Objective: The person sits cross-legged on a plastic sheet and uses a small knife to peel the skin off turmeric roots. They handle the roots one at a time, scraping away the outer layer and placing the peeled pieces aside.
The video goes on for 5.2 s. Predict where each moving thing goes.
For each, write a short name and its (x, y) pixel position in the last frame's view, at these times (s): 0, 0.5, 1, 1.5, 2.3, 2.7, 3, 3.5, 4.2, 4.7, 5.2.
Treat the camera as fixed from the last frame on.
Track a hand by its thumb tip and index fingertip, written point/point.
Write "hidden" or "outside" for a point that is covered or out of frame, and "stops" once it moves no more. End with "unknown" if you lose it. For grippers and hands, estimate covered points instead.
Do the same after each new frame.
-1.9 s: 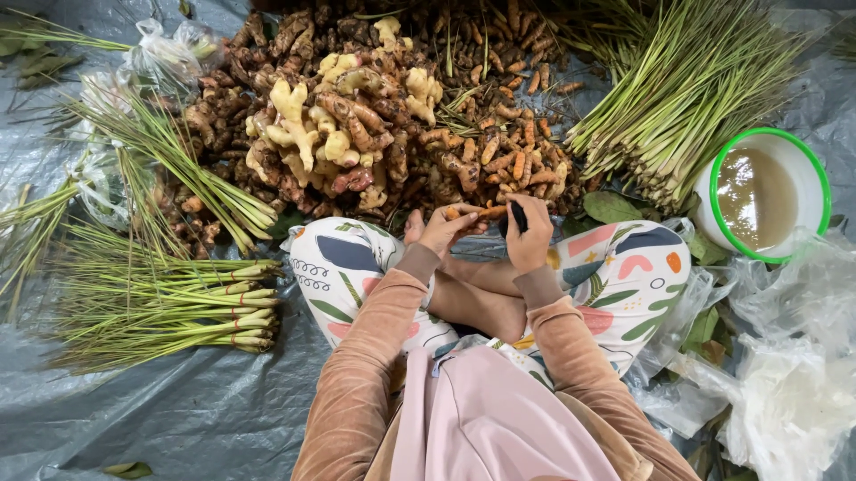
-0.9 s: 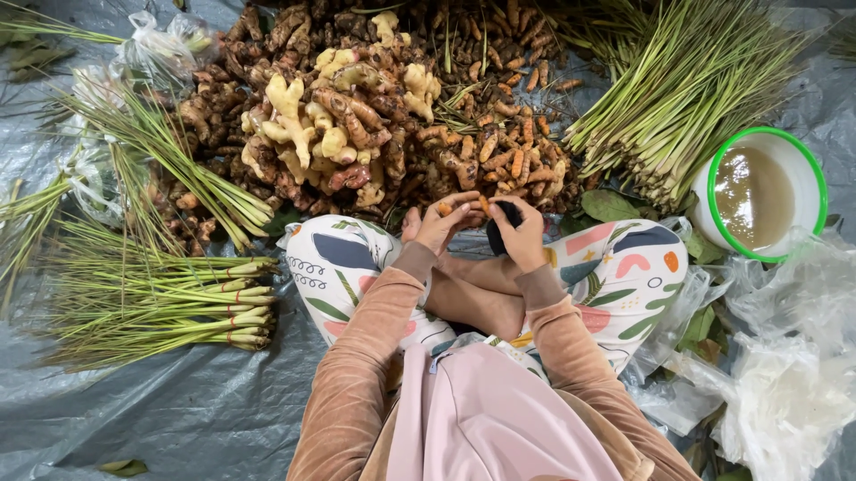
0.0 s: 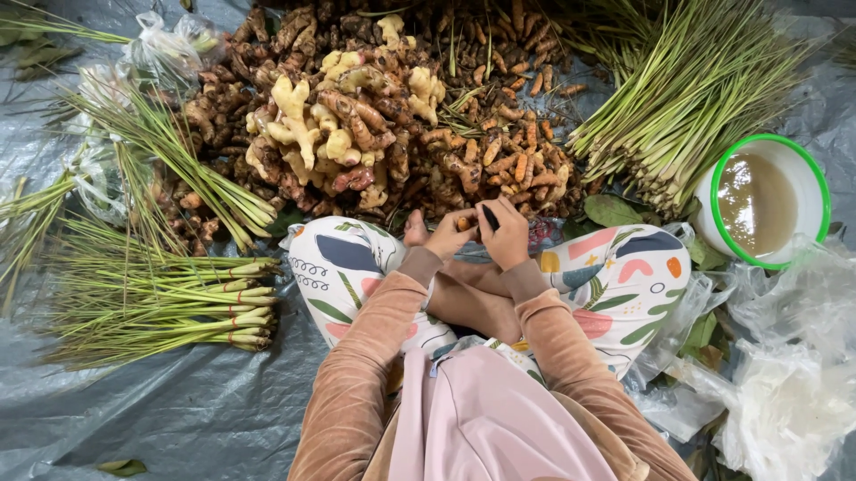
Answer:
black scrubbing pad: (490, 218) (501, 223) (514, 228) (515, 228) (497, 242) (458, 187) (484, 190) (472, 219) (486, 216) (517, 215) (493, 221)
slender orange turmeric root: (488, 226) (493, 248) (491, 226) (488, 231) (480, 220) (444, 200) (445, 192) (456, 206) (473, 228) (487, 223) (478, 218)
left hand: (485, 226)/(490, 222) (484, 246)/(501, 219) (490, 232)/(496, 195) (491, 231)/(497, 243) (480, 214)/(482, 208) (454, 203)/(452, 192) (451, 202)/(451, 181) (471, 215)/(475, 210) (474, 217)/(482, 213) (484, 228)/(489, 213) (481, 224)/(487, 211)
right hand: (478, 206)/(474, 206) (510, 206)/(492, 192) (513, 208)/(503, 195) (509, 211)/(503, 213) (485, 229)/(483, 216) (446, 173)/(451, 148) (467, 176)/(470, 160) (465, 206)/(459, 197) (476, 203)/(473, 199) (533, 180)/(521, 206) (495, 197)/(482, 198)

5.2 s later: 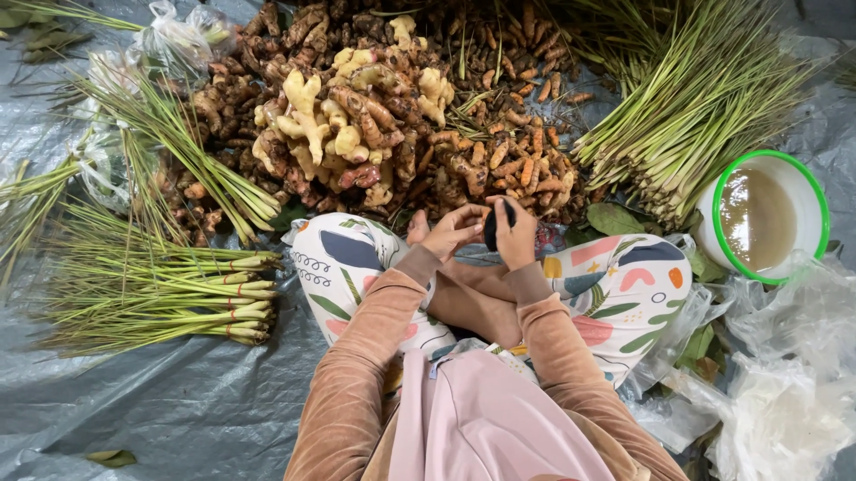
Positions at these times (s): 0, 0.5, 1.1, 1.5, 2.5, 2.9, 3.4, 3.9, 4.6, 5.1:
black scrubbing pad: (498, 223) (493, 226) (523, 224) (535, 228) (588, 237) (581, 245) (611, 202) (587, 103) (597, 98) (606, 94)
slender orange turmeric root: (482, 219) (473, 213) (492, 225) (435, 186) hidden hidden hidden hidden hidden hidden
left hand: (485, 226)/(491, 212) (479, 219)/(478, 205) (486, 234)/(494, 223) (436, 192)/(435, 187) (467, 217)/(478, 184) (499, 224)/(525, 199) (517, 245)/(532, 237) (532, 237)/(541, 238) (529, 232)/(536, 234) (533, 228)/(535, 231)
right hand: (501, 198)/(487, 199) (477, 218)/(480, 202) (508, 208)/(509, 208) (528, 208)/(527, 212) (590, 216)/(585, 215) (581, 222)/(577, 220) (616, 183)/(625, 171) (582, 106)/(582, 103) (592, 99)/(585, 79) (593, 90)/(611, 69)

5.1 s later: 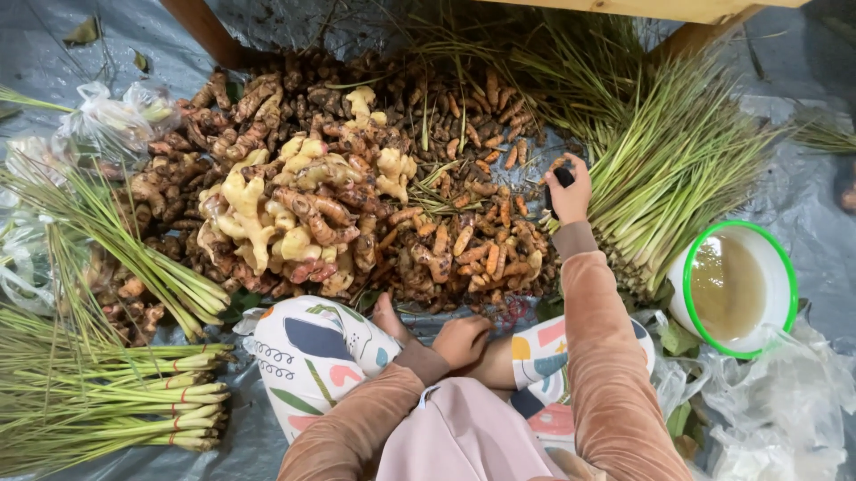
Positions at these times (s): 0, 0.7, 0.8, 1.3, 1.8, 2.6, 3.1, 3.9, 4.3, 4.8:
black scrubbing pad: (560, 180) (491, 364) (489, 363) (468, 356) (480, 353) (468, 348) (467, 346) (479, 342) (480, 340) (470, 340)
small tapered turmeric root: (550, 170) (476, 324) (471, 324) (465, 320) (459, 316) (451, 305) hidden hidden (455, 316) (453, 318)
left hand: (488, 331)/(491, 331) (466, 341)/(472, 324) (462, 337)/(468, 322) (458, 337)/(463, 333) (460, 335)/(461, 320) (454, 322)/(460, 311) (457, 327)/(464, 333) (454, 327)/(461, 320) (455, 312)/(451, 307) (453, 328)/(460, 325)
right hand: (547, 176)/(565, 156) (467, 356)/(477, 327) (471, 350)/(480, 320) (460, 342)/(457, 338) (494, 353)/(485, 330) (467, 332)/(463, 335) (459, 331)/(455, 330) (465, 327)/(463, 331) (468, 325)/(466, 321) (466, 323)/(464, 335)

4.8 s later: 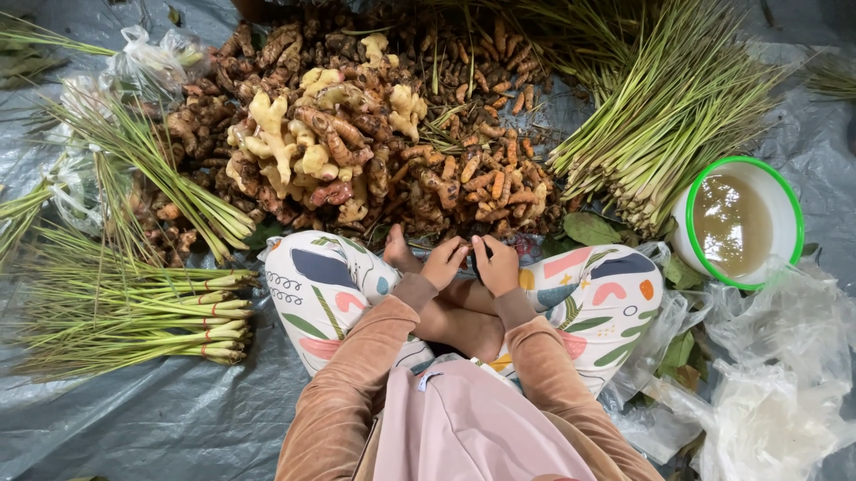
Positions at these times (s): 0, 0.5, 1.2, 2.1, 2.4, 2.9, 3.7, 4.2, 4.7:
black scrubbing pad: (481, 255) (482, 257) (484, 258) (493, 256) (489, 257) (510, 242) (533, 120) (518, 87) (546, 121)
left hand: (465, 246)/(472, 247) (459, 238)/(466, 244) (470, 251)/(469, 262) (405, 203)/(392, 196) (400, 212)/(410, 214) (474, 252)/(468, 257) (492, 266)/(479, 278) stops
right hand: (477, 237)/(476, 252) (471, 243)/(471, 243) (480, 240)/(484, 261) (495, 231)/(496, 255) (486, 236)/(489, 252) (511, 222)/(512, 217) (533, 107)/(537, 78) (513, 87)/(522, 87) (540, 97)/(546, 102)

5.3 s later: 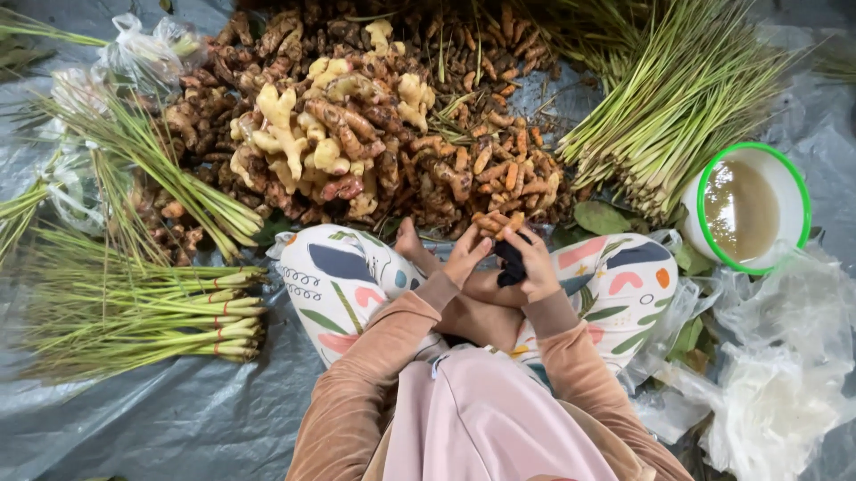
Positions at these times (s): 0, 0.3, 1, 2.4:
black scrubbing pad: (511, 259) (496, 265) (508, 228) (515, 248)
small orange-brown turmeric root: (487, 223) (456, 228) (455, 232) (457, 236)
small orange-brown turmeric root: (510, 222) (494, 229) (488, 228) (486, 239)
left hand: (493, 236)/(491, 213) (467, 229)/(475, 228) (481, 241)/(483, 232) (480, 243)/(488, 236)
right hand: (502, 228)/(502, 232) (488, 237)/(487, 244) (530, 211)/(521, 195) (495, 239)/(497, 230)

